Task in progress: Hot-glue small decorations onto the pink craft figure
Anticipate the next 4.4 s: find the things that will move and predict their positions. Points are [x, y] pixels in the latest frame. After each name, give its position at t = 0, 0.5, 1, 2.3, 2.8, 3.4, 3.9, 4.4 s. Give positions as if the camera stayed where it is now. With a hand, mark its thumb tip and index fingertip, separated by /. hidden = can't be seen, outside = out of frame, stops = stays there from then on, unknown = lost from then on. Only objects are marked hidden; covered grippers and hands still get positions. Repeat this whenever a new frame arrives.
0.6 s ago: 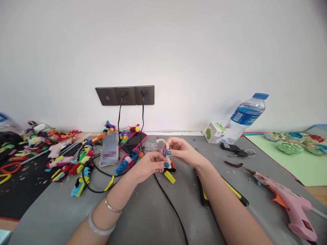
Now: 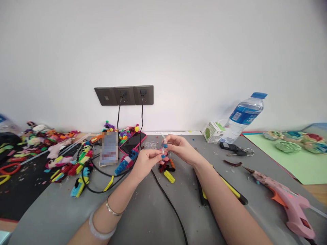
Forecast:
left hand: [168, 155]/[168, 155] [167, 156]/[170, 157] [162, 149]/[164, 150] [157, 146]/[153, 147] [158, 147]/[155, 146] [171, 164]/[168, 163] [169, 162]/[167, 159] [167, 156]/[165, 154]
right hand: [163, 146]/[165, 145] [165, 147]/[167, 146] [164, 143]/[168, 143] [161, 148]/[161, 150] [163, 147]/[163, 148] [167, 158]/[166, 156] [165, 155]/[163, 149] [164, 150]/[166, 146]

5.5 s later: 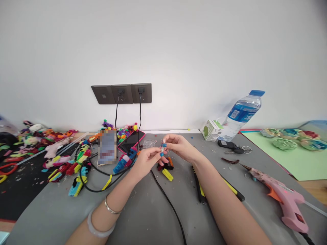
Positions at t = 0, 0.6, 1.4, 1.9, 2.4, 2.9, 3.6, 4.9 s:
left hand: [165, 152]/[167, 154] [160, 152]/[164, 153] [160, 151]/[163, 150] [159, 151]/[159, 154] [159, 154]/[156, 158] [162, 156]/[161, 160] [157, 148]/[158, 146] [155, 150]/[154, 147]
right hand: [163, 144]/[164, 144] [161, 144]/[160, 143] [160, 146]/[160, 148] [160, 144]/[162, 147] [160, 146]/[161, 149] [164, 147]/[165, 149] [163, 148]/[163, 149] [272, 200]/[293, 221]

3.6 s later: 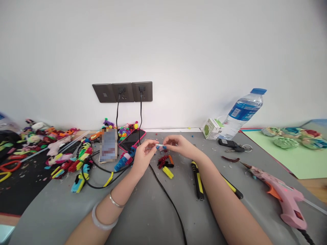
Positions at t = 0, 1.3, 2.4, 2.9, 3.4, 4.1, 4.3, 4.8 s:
pink pipe-cleaner craft figure: [161, 146] [166, 146] [163, 144] [150, 138] [167, 144] [162, 141] [162, 140] [165, 141]
pink hot glue gun: [280, 190] [277, 187] [288, 190] [315, 197] [260, 175] [200, 151] [201, 151] [197, 152]
left hand: [157, 146]/[159, 144] [155, 148]/[155, 145] [156, 148]/[154, 149] [154, 143]/[150, 142] [166, 154]/[166, 148] [164, 151]/[166, 147] stops
right hand: [163, 146]/[164, 148] [272, 198]/[292, 218] [287, 202]/[289, 215] [311, 210]/[298, 211] unknown

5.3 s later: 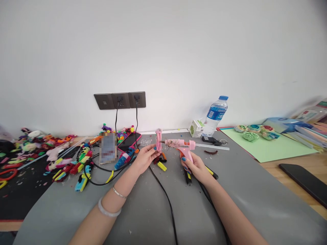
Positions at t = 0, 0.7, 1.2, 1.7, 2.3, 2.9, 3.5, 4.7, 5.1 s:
pink pipe-cleaner craft figure: [158, 140] [157, 139] [155, 139] [152, 137] [154, 138] [154, 138] [156, 140] [159, 140] [160, 140]
pink hot glue gun: [183, 146] [181, 147] [181, 148] [232, 147] [247, 170] stops
small orange pipe-cleaner piece: [164, 157] [164, 157] [164, 157] [164, 157] [164, 157] [164, 150] [164, 144] stops
left hand: [158, 148]/[159, 146] [157, 147]/[158, 145] [156, 147]/[157, 144] [153, 144]/[153, 141] [155, 145]/[155, 142] [154, 146]/[154, 142] [157, 146]/[158, 144] stops
right hand: [182, 156]/[182, 160] [181, 158]/[182, 162] [180, 160]/[182, 163] [231, 155]/[223, 164] [248, 176]/[256, 189] [164, 155]/[167, 157] [164, 143]/[165, 146] stops

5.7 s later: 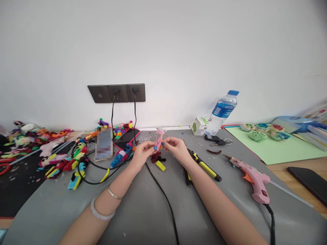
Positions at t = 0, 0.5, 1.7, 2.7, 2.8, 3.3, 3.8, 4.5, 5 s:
pink pipe-cleaner craft figure: [159, 139] [154, 136] [155, 136] [147, 134] [148, 134] [156, 136] [161, 138] stops
pink hot glue gun: [253, 175] [253, 175] [253, 175] [253, 175] hidden hidden hidden [182, 150] [183, 149]
small orange pipe-cleaner piece: [162, 144] [159, 141] [162, 140] [171, 146] stops
left hand: [157, 146]/[157, 145] [155, 144]/[154, 142] [156, 144]/[155, 142] [145, 142]/[145, 138] [145, 141]/[144, 139] [151, 141]/[149, 144] [154, 143]/[152, 145] stops
right hand: [161, 143]/[163, 144] [160, 144]/[162, 144] [162, 145]/[164, 147] [192, 150]/[196, 158] unknown

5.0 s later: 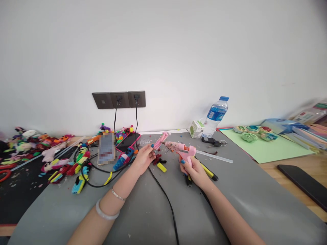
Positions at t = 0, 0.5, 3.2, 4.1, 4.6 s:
pink pipe-cleaner craft figure: [160, 141] [160, 140] [155, 137] [153, 136] [156, 138]
pink hot glue gun: [183, 150] [181, 151] hidden [237, 170] [237, 170]
small black pipe-cleaner piece: [163, 161] [163, 161] [163, 161] [163, 161] [164, 154]

